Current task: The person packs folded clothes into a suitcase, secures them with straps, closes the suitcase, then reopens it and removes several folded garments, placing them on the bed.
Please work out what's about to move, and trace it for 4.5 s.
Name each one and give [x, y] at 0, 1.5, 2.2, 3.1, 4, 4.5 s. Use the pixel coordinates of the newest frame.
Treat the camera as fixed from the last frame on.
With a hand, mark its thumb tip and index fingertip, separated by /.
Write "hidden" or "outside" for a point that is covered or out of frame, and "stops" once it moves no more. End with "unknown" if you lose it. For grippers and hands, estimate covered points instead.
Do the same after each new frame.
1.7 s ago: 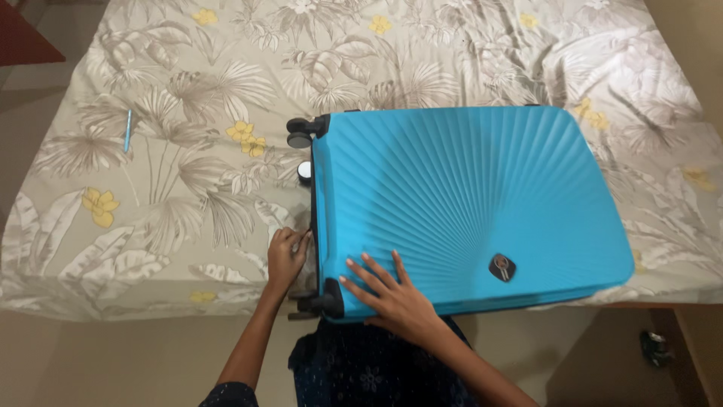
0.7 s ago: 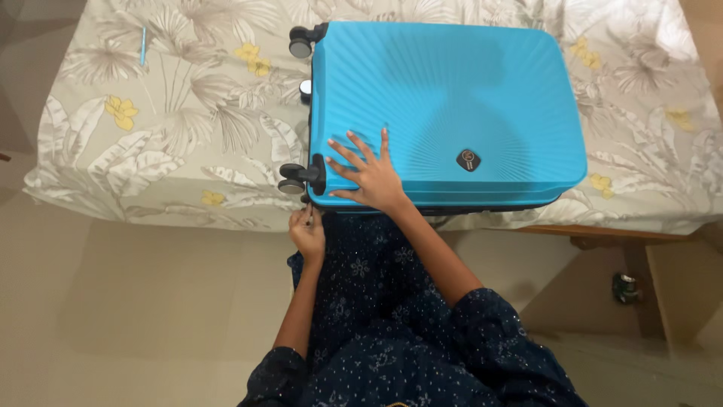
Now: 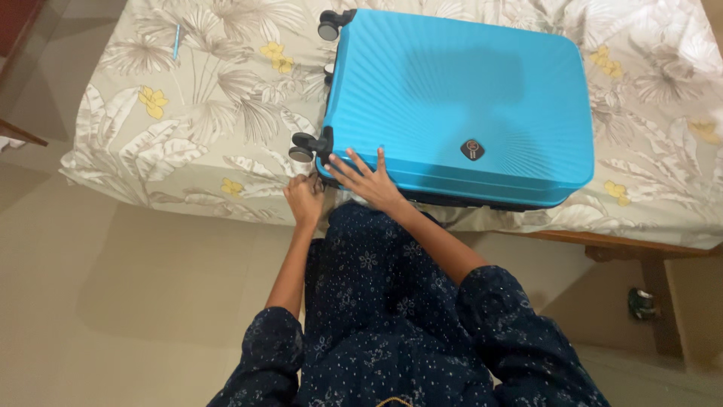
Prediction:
blue hard-shell suitcase: [456, 109] [462, 117] [462, 117] [459, 121] [455, 126] [455, 126]
left hand: [319, 182]/[317, 175] [429, 207]/[437, 169] [425, 205]/[438, 165] [415, 204]/[433, 164] [376, 206]/[393, 173] [366, 207]/[385, 174]
right hand: [360, 175]/[329, 168] [412, 211]/[415, 214] [470, 215]/[470, 217] [557, 217]/[556, 208] [486, 240]/[484, 249] [556, 248]/[553, 246]

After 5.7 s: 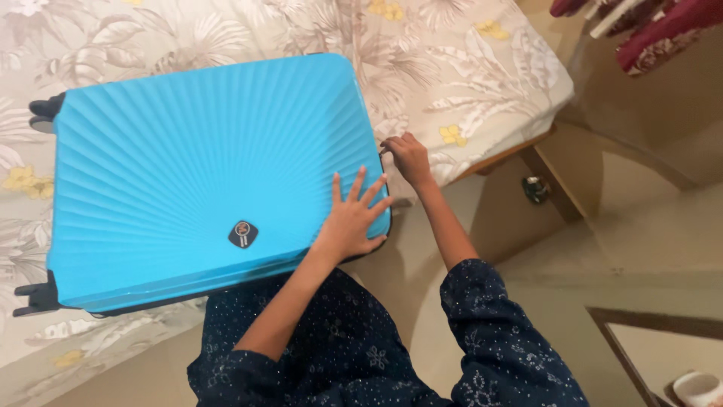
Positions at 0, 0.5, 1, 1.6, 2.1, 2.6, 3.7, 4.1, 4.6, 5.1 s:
blue hard-shell suitcase: [217, 181] [217, 181] [217, 181] [217, 181] [217, 181] [231, 172] [224, 163] [230, 159] [225, 162] [235, 160]
left hand: [382, 239]/[389, 199] [380, 241]/[388, 201] [383, 241]/[389, 201] [394, 233]/[395, 225] [390, 242]/[390, 211] [242, 244]/[180, 206] [226, 250]/[171, 224] [233, 246]/[177, 220] [98, 258]/[45, 290] [100, 254]/[51, 282]
right hand: [391, 150]/[385, 147] [376, 107]/[371, 108] [333, 67]/[334, 68] [301, 77]/[301, 76] [272, 60]/[265, 50] [284, 222]/[295, 165] [298, 204]/[303, 166] [310, 196]/[314, 162] [381, 145]/[376, 138] [388, 156]/[380, 152]

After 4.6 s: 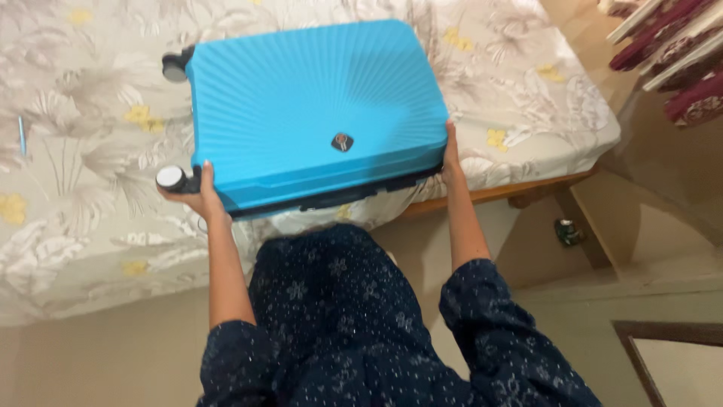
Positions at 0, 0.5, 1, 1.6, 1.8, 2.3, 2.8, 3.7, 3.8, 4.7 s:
left hand: [209, 164]/[158, 183] [209, 163]/[161, 180] [210, 163]/[161, 178] [209, 167]/[159, 182] [209, 163]/[152, 190] [375, 156]/[357, 116] [372, 167]/[352, 115] [374, 180]/[354, 123] stops
right hand: [452, 122]/[443, 122] [456, 134]/[444, 136] [454, 133]/[442, 138] [455, 134]/[441, 140] [455, 131]/[443, 136] [433, 135]/[449, 113] [373, 13]/[377, 11] [355, 44]/[361, 46] [355, 45]/[360, 39] [372, 45]/[377, 42]

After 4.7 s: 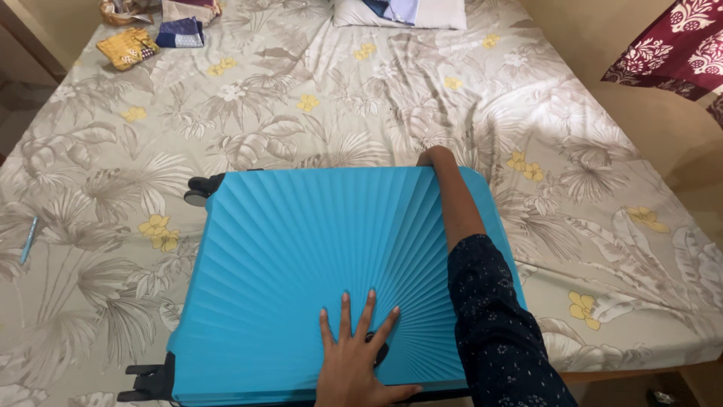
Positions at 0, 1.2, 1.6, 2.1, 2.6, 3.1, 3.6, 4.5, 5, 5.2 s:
blue hard-shell suitcase: [345, 280] [363, 296] stops
left hand: [418, 395]/[396, 313] outside/[401, 340] [379, 392]/[399, 346] outside/[394, 343] outside/[405, 346] outside/[421, 355] outside/[428, 345] [442, 384]/[434, 318] [437, 393]/[429, 331] outside
right hand: [419, 175]/[424, 170] [448, 204]/[442, 203] [448, 211]/[436, 208] [488, 212]/[481, 208] [527, 286]/[525, 280] [537, 373]/[533, 361] [554, 343]/[542, 335] outside/[526, 393] outside/[365, 398] outside/[331, 390]

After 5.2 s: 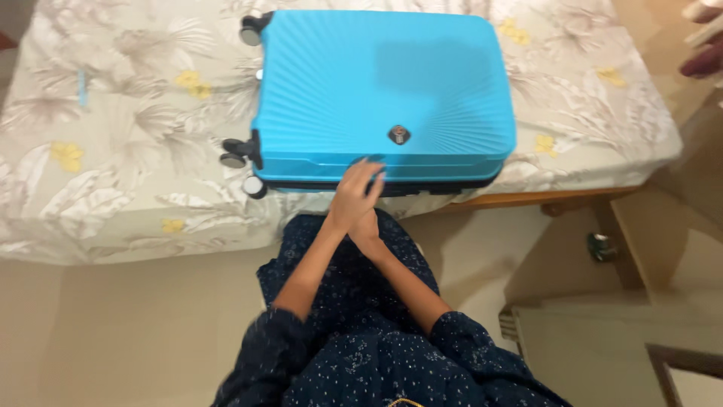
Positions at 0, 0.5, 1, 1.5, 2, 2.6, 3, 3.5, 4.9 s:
left hand: [378, 177]/[378, 170] [290, 213]/[291, 191] [290, 195]/[288, 194] [254, 195]/[255, 193] [238, 172]/[238, 168] [252, 121]/[252, 117] [253, 78]/[256, 76] [261, 49]/[263, 48] [244, 140]/[228, 110]
right hand: [342, 208]/[355, 190] [292, 211]/[297, 207] [323, 185]/[306, 151] [324, 188]/[308, 158] [320, 190]/[308, 162] [326, 181]/[311, 159] [334, 178]/[315, 160] [335, 207]/[340, 189] [340, 169]/[339, 154]

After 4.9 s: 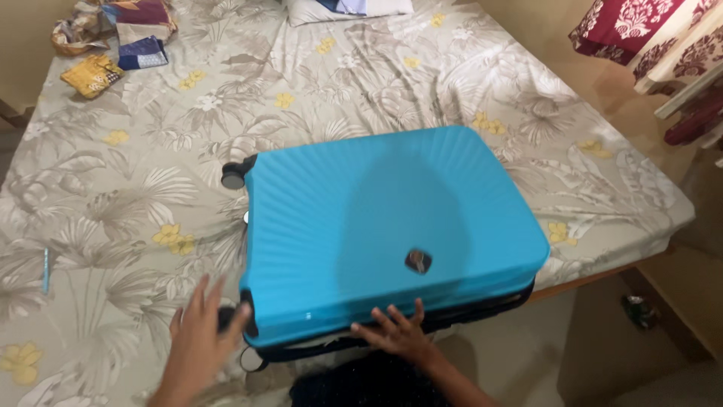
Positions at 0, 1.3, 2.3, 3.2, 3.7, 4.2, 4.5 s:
blue hard-shell suitcase: [386, 240] [377, 196] [367, 206] stops
left hand: [236, 321]/[215, 288] [359, 346]/[340, 314] [359, 349]/[340, 315] [349, 248]/[338, 247] [367, 230]/[358, 231] [370, 242]/[364, 229] [369, 244]/[366, 227]
right hand: [354, 330]/[351, 322] [333, 48]/[335, 27] [391, 312]/[397, 270] [397, 294]/[396, 265] [383, 218]/[392, 227] [379, 238]/[373, 222] [380, 245]/[375, 226]

